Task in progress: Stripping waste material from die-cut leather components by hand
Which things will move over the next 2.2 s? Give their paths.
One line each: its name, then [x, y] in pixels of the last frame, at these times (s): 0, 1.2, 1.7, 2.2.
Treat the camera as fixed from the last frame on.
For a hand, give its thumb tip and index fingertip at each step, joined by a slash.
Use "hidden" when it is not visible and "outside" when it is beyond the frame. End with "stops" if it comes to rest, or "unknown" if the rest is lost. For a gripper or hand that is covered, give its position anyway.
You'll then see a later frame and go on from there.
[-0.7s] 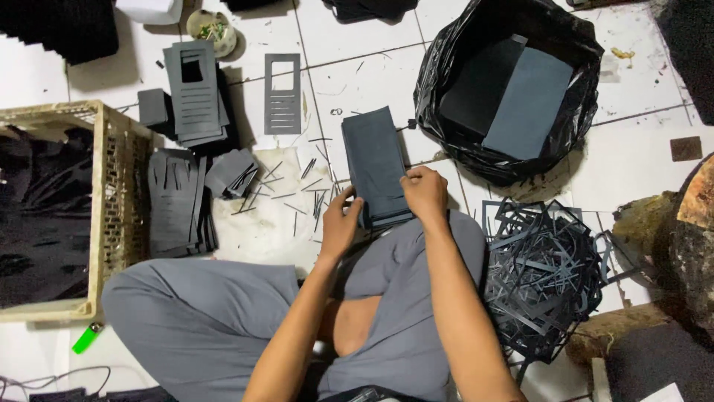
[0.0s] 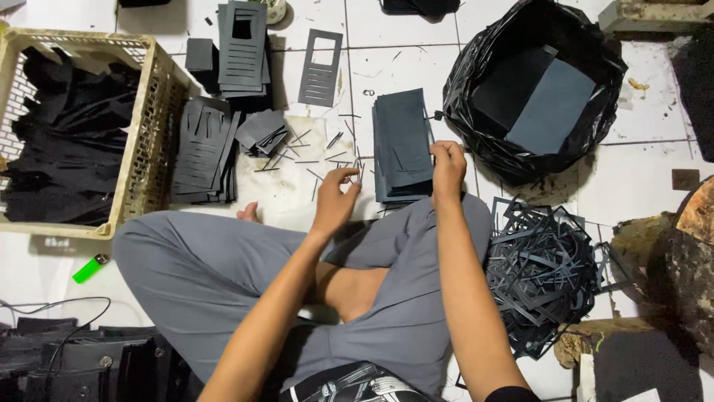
dark die-cut leather piece with window: hidden [331, 196] [340, 187] [350, 200]
left hand: [358, 186]/[359, 172] [303, 172]/[313, 182] [329, 189]/[333, 182] [335, 198]/[336, 191]
right hand: [434, 145]/[433, 149] [340, 200]/[342, 177] [350, 188]/[352, 172] [352, 198]/[356, 186]

